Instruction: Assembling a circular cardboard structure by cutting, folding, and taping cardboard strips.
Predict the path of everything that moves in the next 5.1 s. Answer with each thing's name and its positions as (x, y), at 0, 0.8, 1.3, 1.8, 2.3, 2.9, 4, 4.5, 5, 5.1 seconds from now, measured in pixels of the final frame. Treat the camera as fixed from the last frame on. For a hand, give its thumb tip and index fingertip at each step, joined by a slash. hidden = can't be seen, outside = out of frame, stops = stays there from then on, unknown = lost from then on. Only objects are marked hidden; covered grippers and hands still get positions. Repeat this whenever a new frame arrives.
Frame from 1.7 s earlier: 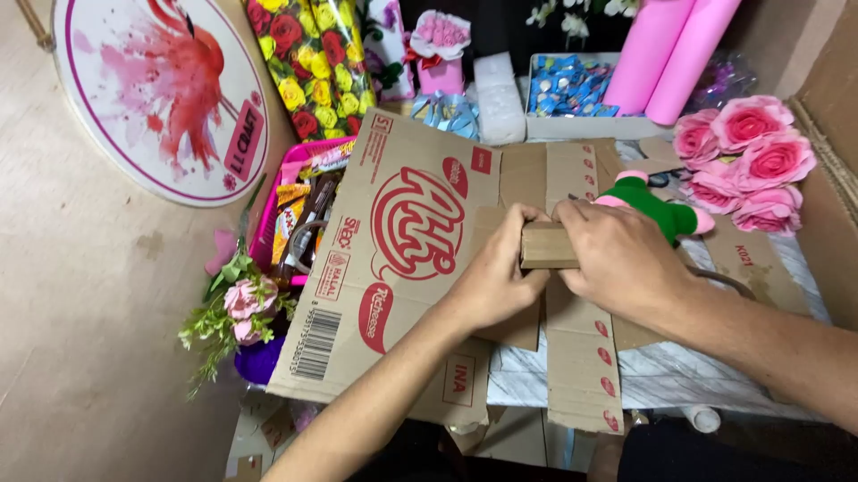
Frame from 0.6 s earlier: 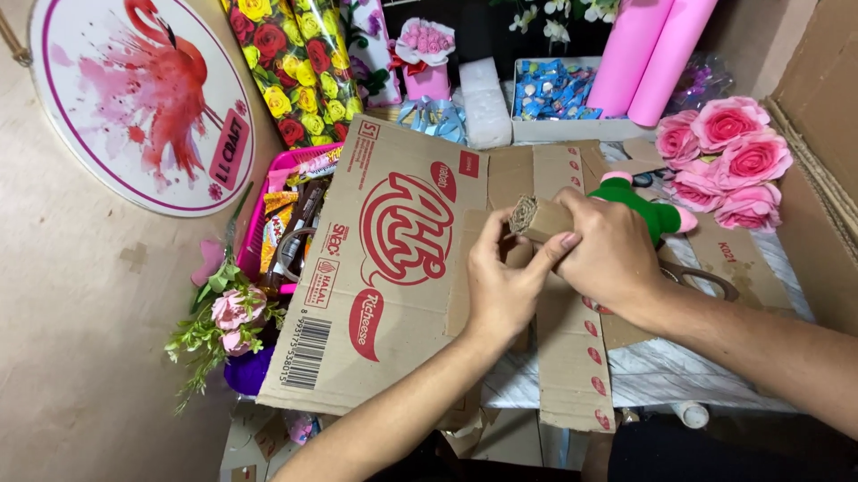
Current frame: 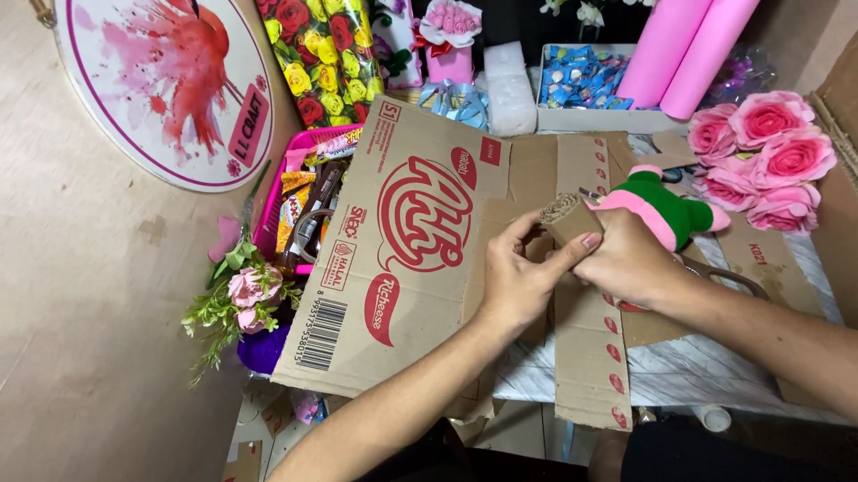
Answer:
short curled cardboard strip: (574, 224) (570, 232) (593, 249) (580, 270) (561, 272) (585, 270) (568, 251) (546, 249) (541, 264) (539, 270)
left hand: (605, 242)/(576, 213) (571, 263)/(552, 223) (533, 321)/(539, 298) (532, 276)/(520, 226) (538, 246)/(562, 215) (541, 271)/(571, 232) (492, 250)/(496, 210) (463, 256)/(480, 221) (477, 302)/(511, 238) (500, 308)/(532, 242)
right hand: (576, 261)/(575, 268) (572, 266)/(583, 255) (583, 271)/(595, 268) (617, 293)/(599, 259) (599, 259)/(578, 224) (611, 248)/(602, 242) (622, 287)/(621, 275) (593, 269)/(605, 269) (622, 306)/(585, 271) (612, 300)/(580, 275)

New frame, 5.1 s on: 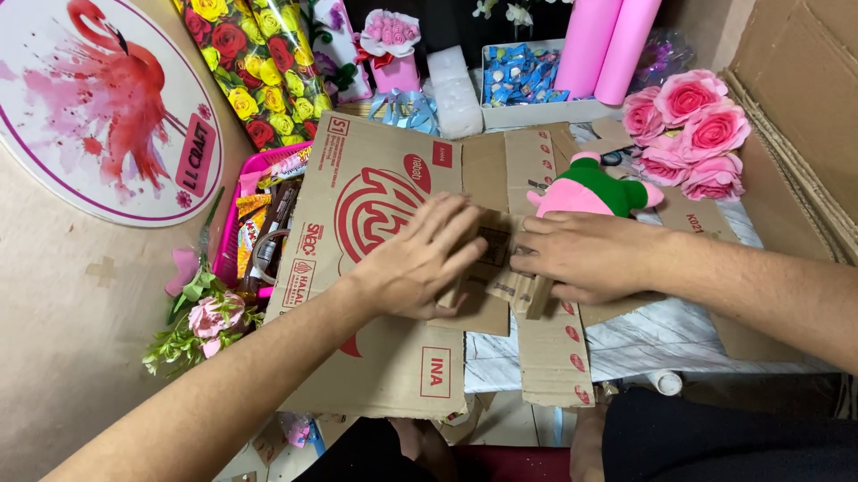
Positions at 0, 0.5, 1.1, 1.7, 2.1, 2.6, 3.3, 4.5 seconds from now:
short curled cardboard strip: (493, 264) (528, 176) (504, 202) (505, 220) (500, 227) (487, 238) (499, 240) (503, 240)
pink and green plush toy: (587, 193) (587, 193) (587, 193) (587, 193) (587, 193) (587, 193) (587, 193) (569, 183)
left hand: (462, 305)/(483, 238) (486, 293)/(501, 241) (463, 235)/(466, 199) (475, 253)/(480, 255) (508, 288)/(486, 269) (490, 288)/(494, 276) (499, 290)/(496, 282) (497, 287)/(492, 278)
right hand: (563, 285)/(531, 265) (540, 254)/(531, 220) (538, 260)/(535, 266) (538, 243)/(531, 224) (526, 253)/(525, 243) (524, 295)/(517, 259) (537, 205)/(532, 203) (579, 178)/(556, 166)

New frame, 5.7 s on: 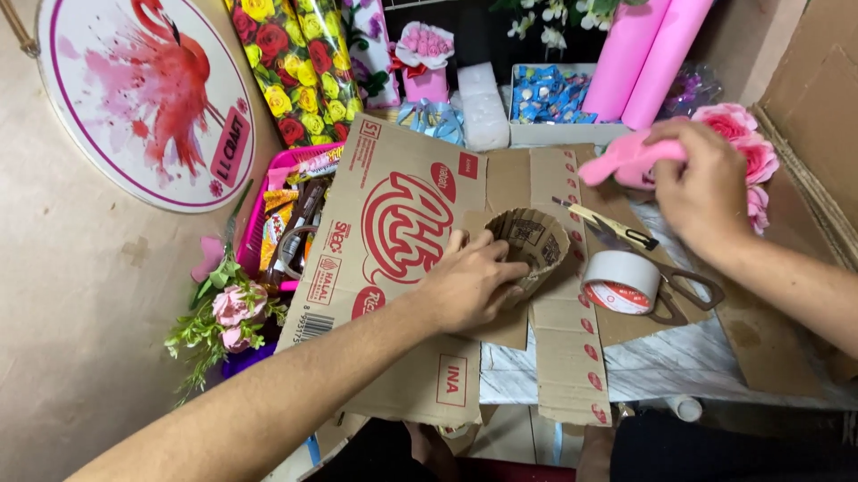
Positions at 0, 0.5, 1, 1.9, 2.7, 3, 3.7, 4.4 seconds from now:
short curled cardboard strip: (527, 248) (519, 244) (465, 162) (464, 177) (486, 202) (454, 217) stops
long cardboard strip with red logos: (564, 292) (564, 292) (564, 292) (553, 268) (548, 213) (524, 238) (542, 296) (526, 299)
pink and green plush toy: (641, 158) (563, 151) (643, 160) (653, 197) stops
left hand: (516, 289)/(522, 273) (500, 282)/(503, 270) (468, 207)/(463, 193) (457, 205)/(472, 166) (489, 187)/(494, 148) (485, 282)/(506, 241) (455, 357)/(513, 340) (480, 249)/(468, 227)
right hand: (672, 161)/(651, 141) (623, 118)/(610, 74) (697, 150)/(710, 119) (603, 402)/(516, 336) (553, 317)/(500, 182) (565, 331)/(495, 264) (563, 261)/(598, 214) (546, 287)/(565, 225)

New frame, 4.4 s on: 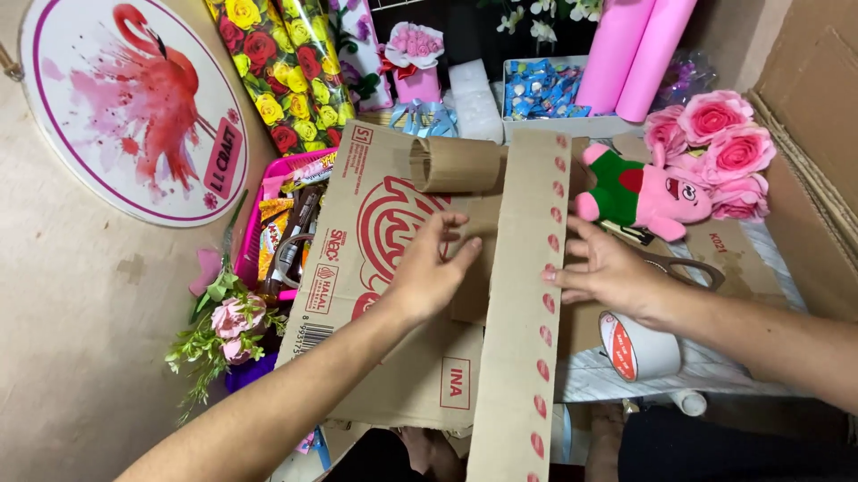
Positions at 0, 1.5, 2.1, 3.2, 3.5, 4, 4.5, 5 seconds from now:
long cardboard strip with red logos: (526, 295) (564, 338) (567, 344) stops
left hand: (478, 245)/(465, 223) (521, 209)/(526, 204) (529, 227)/(536, 220) (529, 236)/(531, 234) (530, 241)/(519, 246) (524, 229)/(532, 231) (529, 227)/(535, 236) (523, 228)/(522, 237)
right hand: (547, 280)/(564, 217) (563, 202)/(561, 179) (560, 218)/(555, 207) (549, 231)/(543, 216) (550, 238)/(544, 226) (556, 220)/(543, 219) (555, 218)/(547, 213) (543, 226)/(539, 226)

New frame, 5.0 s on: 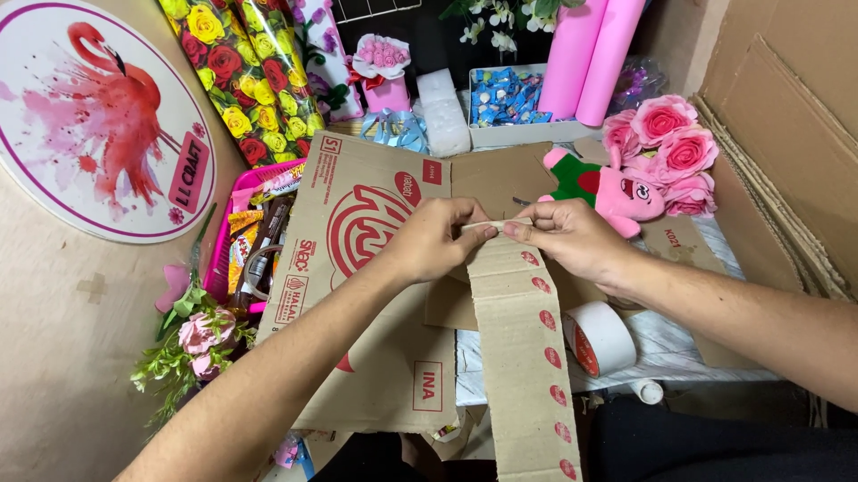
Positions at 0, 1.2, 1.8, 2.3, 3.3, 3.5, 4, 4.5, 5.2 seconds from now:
long cardboard strip with red logos: (523, 341) (518, 349) (519, 344) (521, 346) (524, 340) (523, 339) (521, 345) (519, 357) (524, 369)
left hand: (485, 232)/(485, 240) (491, 231)/(488, 244) (495, 227)/(493, 234) (493, 232)/(490, 236) (495, 228)/(493, 240) (495, 232)/(494, 245) (482, 241)/(478, 240) (482, 249)/(486, 244) (502, 245)/(497, 254)

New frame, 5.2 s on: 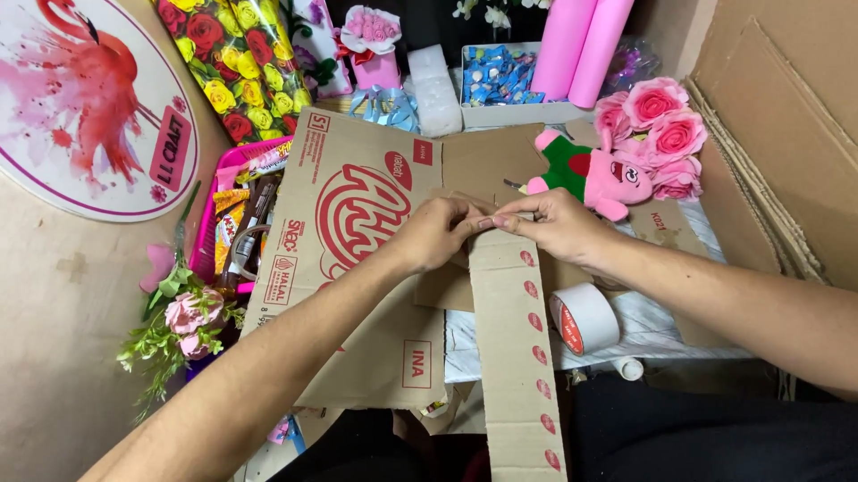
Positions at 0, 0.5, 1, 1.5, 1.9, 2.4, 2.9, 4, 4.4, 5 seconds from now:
long cardboard strip with red logos: (513, 345) (511, 340) (509, 335) (465, 313) (483, 317) (480, 324) (478, 307) (501, 302) (509, 304) (479, 305)
left hand: (493, 222)/(489, 232) (493, 222)/(479, 226) (485, 231)/(474, 231) (459, 171)/(454, 158) (435, 204)/(423, 191) (442, 234)/(439, 217) (442, 210)/(446, 197) (459, 208)/(449, 205) (461, 212)/(454, 208) (446, 203)/(453, 198)
right hand: (499, 216)/(493, 214) (502, 226)/(499, 220) (498, 233)/(497, 221) (502, 154)/(483, 176) (455, 185)/(451, 188) (467, 218)/(460, 204) (476, 183)/(467, 184) (489, 194)/(480, 175) (494, 194)/(485, 178) (491, 184)/(477, 189)

